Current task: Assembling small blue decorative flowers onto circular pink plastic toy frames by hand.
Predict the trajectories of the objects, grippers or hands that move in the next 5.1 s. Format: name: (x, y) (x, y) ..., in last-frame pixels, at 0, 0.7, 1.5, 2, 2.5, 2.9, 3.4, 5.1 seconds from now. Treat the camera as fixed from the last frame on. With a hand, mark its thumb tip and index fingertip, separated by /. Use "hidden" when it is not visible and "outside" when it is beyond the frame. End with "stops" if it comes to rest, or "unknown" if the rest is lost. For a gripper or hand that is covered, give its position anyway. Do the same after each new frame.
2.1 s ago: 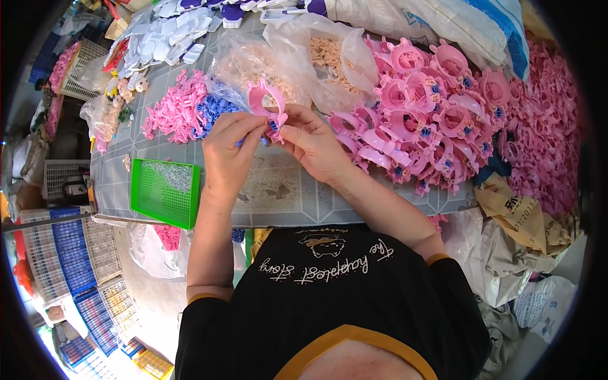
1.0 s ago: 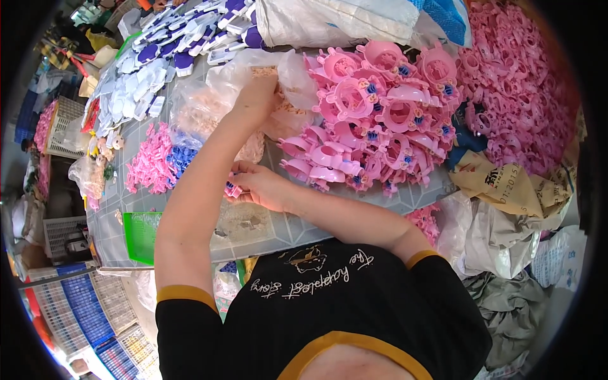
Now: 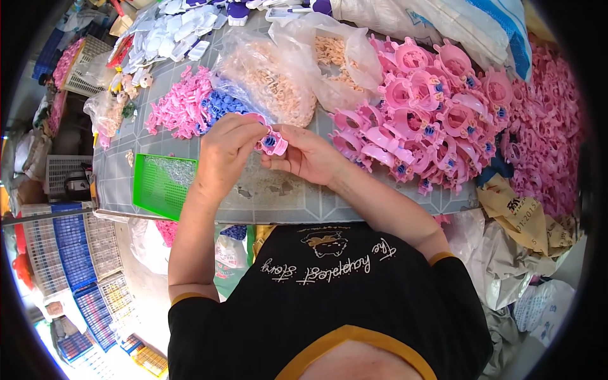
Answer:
pink ring toy frame with ears: (268, 137) (265, 140) (282, 126) (278, 125) (287, 130) (299, 187) (294, 209) (284, 189)
small pink plastic clip: hidden hidden hidden hidden (192, 128) (266, 158) (294, 172) (282, 163)
left hand: (257, 136)/(260, 127) (257, 145)/(261, 135) (188, 138)/(186, 130) (195, 131)/(194, 125) (197, 132)/(193, 124) (260, 160)/(264, 147) (284, 175)/(287, 165) (239, 145)/(235, 136)
right hand: (284, 125)/(263, 131) (280, 131)/(264, 135) (279, 139)/(279, 123) (279, 138)/(276, 129) (292, 148)/(288, 131) (310, 184)/(309, 172) (313, 202)/(308, 196) (306, 192)/(294, 177)

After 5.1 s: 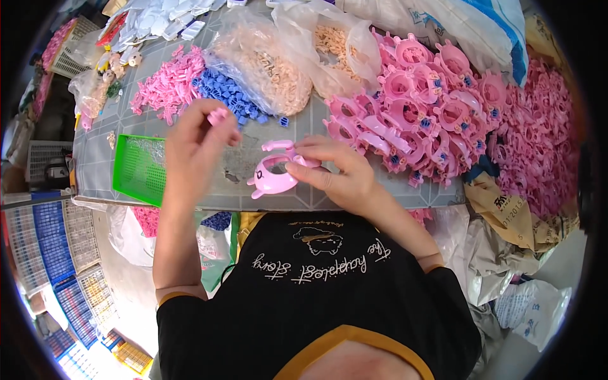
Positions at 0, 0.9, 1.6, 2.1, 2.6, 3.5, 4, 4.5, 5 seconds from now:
pink ring toy frame with ears: (277, 174) (287, 159) (442, 53) (440, 70) stops
pink ring toy frame with ears: hidden hidden hidden hidden hidden (380, 179) (284, 157) (287, 164) (282, 145)
small blue decorative piece: hidden hidden hidden hidden hidden hidden (269, 150) (291, 184) (286, 166)
small pink plastic clip: (218, 117) (292, 155) hidden hidden hidden hidden hidden hidden hidden
left hand: (232, 125)/(228, 116) (282, 164)/(287, 151) (266, 146)/(263, 136) (281, 148)/(279, 143) (284, 148)/(282, 144) (235, 124)/(234, 115) (258, 155)/(258, 145) (273, 182)/(284, 175) (289, 171)/(277, 147)
right hand: (300, 177)/(290, 161) (304, 182)/(297, 166) (454, 78)/(461, 70) (458, 90)/(468, 85) (504, 148)/(505, 146) (411, 180)/(420, 176) (295, 137)/(290, 128) (292, 146)/(277, 138) (293, 133)/(282, 124)

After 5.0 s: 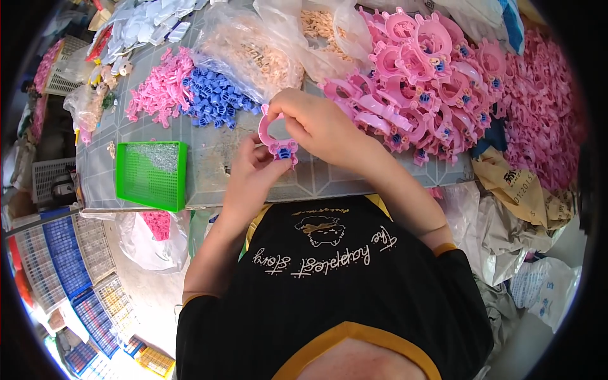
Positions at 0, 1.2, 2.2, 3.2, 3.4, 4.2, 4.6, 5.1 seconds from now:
pink ring toy frame with ears: (277, 132) (283, 88) (278, 87) (274, 91) (274, 91) (263, 131) (267, 136) (260, 128)
small blue decorative piece: (284, 153) (286, 106) (283, 108) (280, 112) (282, 113) (270, 138) stops
left hand: (288, 159)/(274, 135) (266, 72)/(263, 68) (256, 116)/(257, 105) (267, 111)/(267, 103) (267, 112)/(270, 104) (280, 63)/(277, 61) (327, 51)/(326, 47) (295, 59)/(301, 52)
right hand: (288, 119)/(275, 111) (294, 102)/(283, 89) (296, 102)/(280, 89) (289, 112)/(279, 102) (289, 114)/(281, 104) (273, 123)/(265, 125) (271, 128)/(261, 126) (276, 121)/(260, 123)

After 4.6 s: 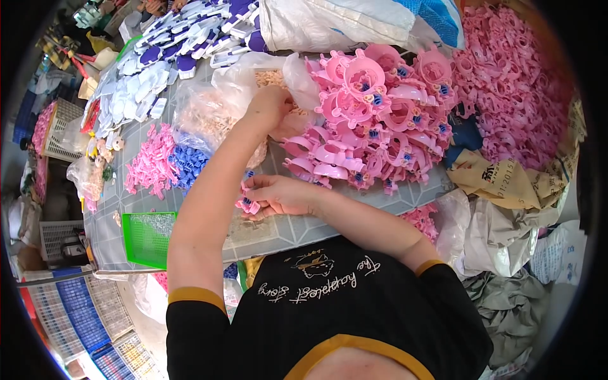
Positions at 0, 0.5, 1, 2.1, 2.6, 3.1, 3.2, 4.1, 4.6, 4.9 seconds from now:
pink ring toy frame with ears: (246, 199) (238, 194) (241, 188) (252, 189) (255, 178) (252, 235) (251, 237) (248, 236) (250, 210) (273, 186)
small blue decorative piece: (247, 201) (247, 198) (248, 193) hidden hidden hidden hidden hidden hidden (284, 194)
small pink plastic clip: hidden hidden hidden hidden (174, 179) (243, 203) (248, 202) (243, 192) (241, 187) (241, 187)
tiny peach plastic piece: hidden (257, 124) (243, 182) hidden hidden hidden hidden hidden hidden hidden
left hand: (287, 107)/(286, 103) (251, 130)/(256, 121) (231, 187)/(232, 179) (160, 185)/(154, 180) (172, 186)/(166, 181) (234, 214)/(233, 203) (237, 213)/(236, 203) (240, 211)/(241, 201) (162, 185)/(159, 183) (163, 183)/(157, 181)
right hand: (247, 193)/(240, 191) (249, 186)/(237, 189) (256, 177)/(238, 183) (253, 200)/(254, 194) (254, 194)/(252, 183) (267, 224)/(261, 222) (266, 226)/(259, 225) (262, 227)/(251, 220) (267, 221)/(255, 195) (287, 202)/(280, 173)

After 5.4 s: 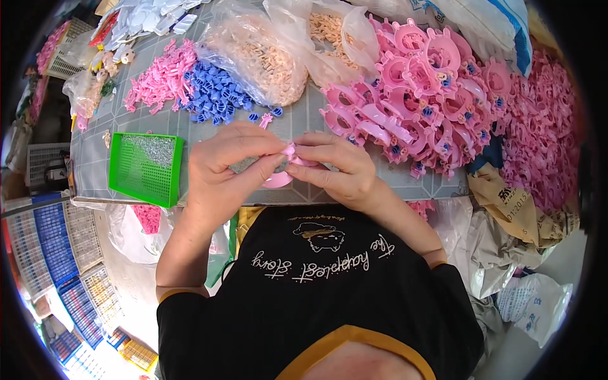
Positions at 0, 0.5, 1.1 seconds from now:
pink ring toy frame with ears: (281, 171) (287, 165) (304, 115)
left hand: (278, 159)/(282, 148) (280, 163)/(285, 152) (288, 186)/(288, 179)
right hand: (301, 174)/(290, 167) (302, 173)/(290, 163) (317, 132)/(311, 102)

